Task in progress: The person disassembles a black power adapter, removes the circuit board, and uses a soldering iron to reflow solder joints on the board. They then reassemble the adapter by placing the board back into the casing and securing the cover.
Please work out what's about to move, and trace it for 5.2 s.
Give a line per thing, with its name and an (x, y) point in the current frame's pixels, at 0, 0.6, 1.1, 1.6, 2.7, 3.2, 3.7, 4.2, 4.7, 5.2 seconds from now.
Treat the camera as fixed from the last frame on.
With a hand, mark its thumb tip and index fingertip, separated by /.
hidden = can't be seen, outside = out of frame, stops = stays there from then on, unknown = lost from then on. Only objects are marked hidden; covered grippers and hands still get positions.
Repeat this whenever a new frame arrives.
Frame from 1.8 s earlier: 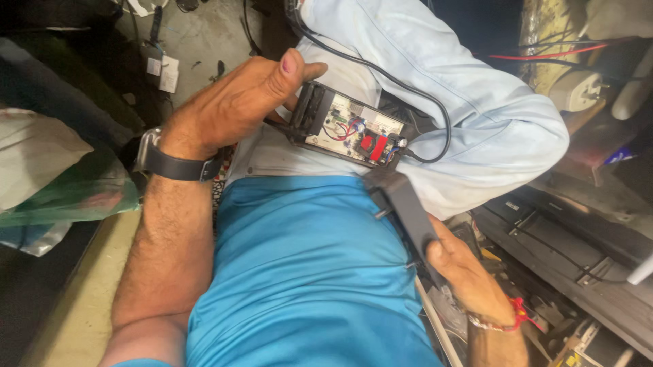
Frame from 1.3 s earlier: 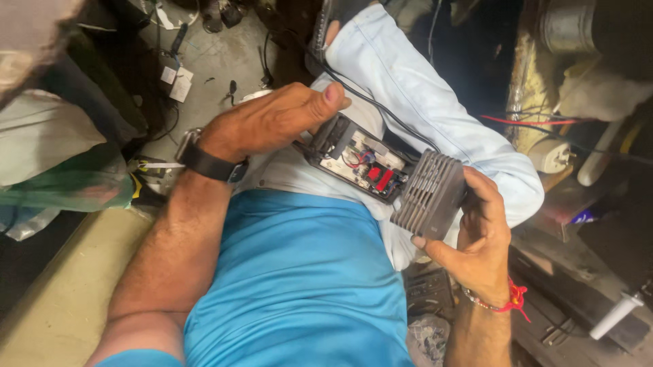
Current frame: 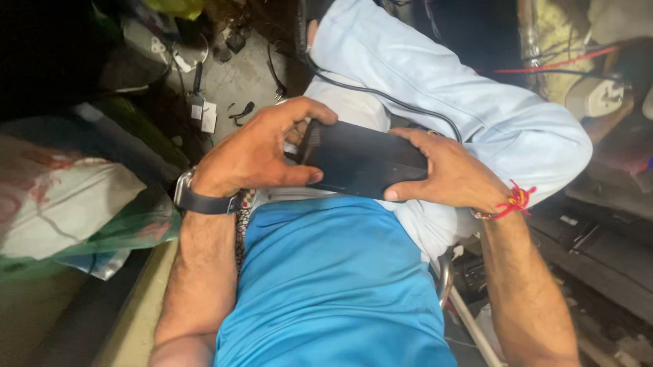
black power adapter with cables: (362, 163) (354, 168) (388, 116) (355, 139) (385, 158) (390, 156) (391, 158) (363, 148) (363, 148) (359, 141)
black vented adapter cover: (362, 160) (353, 183) (372, 140) hidden hidden hidden hidden hidden hidden hidden
small metal screw: hidden hidden hidden hidden hidden hidden hidden (369, 149) (372, 162) hidden
left hand: (320, 180)/(336, 123) (325, 208)/(324, 145) (327, 127)/(279, 50) (324, 122)/(323, 96) (361, 129)/(349, 110) (362, 126)/(356, 115) (364, 124)/(359, 115) (360, 110)/(359, 114) (361, 112)/(358, 116) (365, 121)/(355, 110)
right hand: (390, 195)/(395, 132) (387, 211)/(399, 147) (421, 167)/(456, 139) (397, 200)/(422, 123) outside unknown

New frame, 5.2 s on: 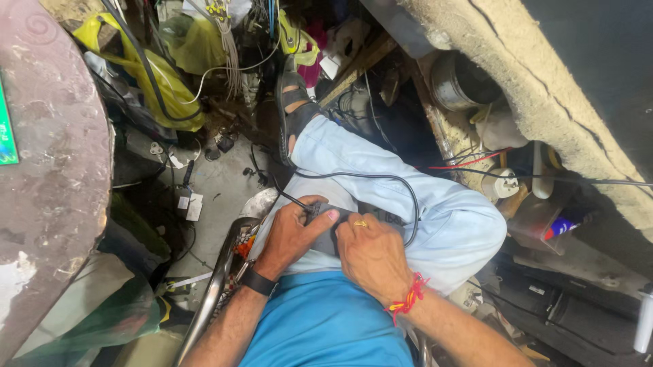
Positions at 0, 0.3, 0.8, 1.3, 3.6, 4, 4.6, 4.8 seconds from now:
black power adapter with cables: (332, 230) (336, 231) (356, 237) (353, 243) (336, 222) (339, 225) stops
left hand: (335, 215)/(327, 205) (335, 220)/(327, 207) (339, 233)/(325, 204) (336, 237)/(326, 209) (315, 215)/(302, 195) (317, 215)/(304, 198) stops

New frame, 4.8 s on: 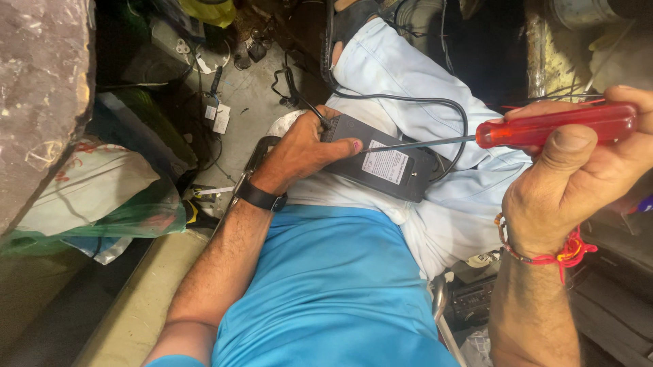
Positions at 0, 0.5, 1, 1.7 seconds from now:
red-handled screwdriver: (498, 134) (489, 120) (476, 83) (452, 76)
left hand: (359, 146)/(348, 125) (359, 145)/(349, 128) (362, 127)/(337, 128) (374, 140)/(365, 128)
right hand: (568, 143)/(600, 103) (533, 120)/(587, 65) (485, 71)/outside (391, 115)/(388, 104)

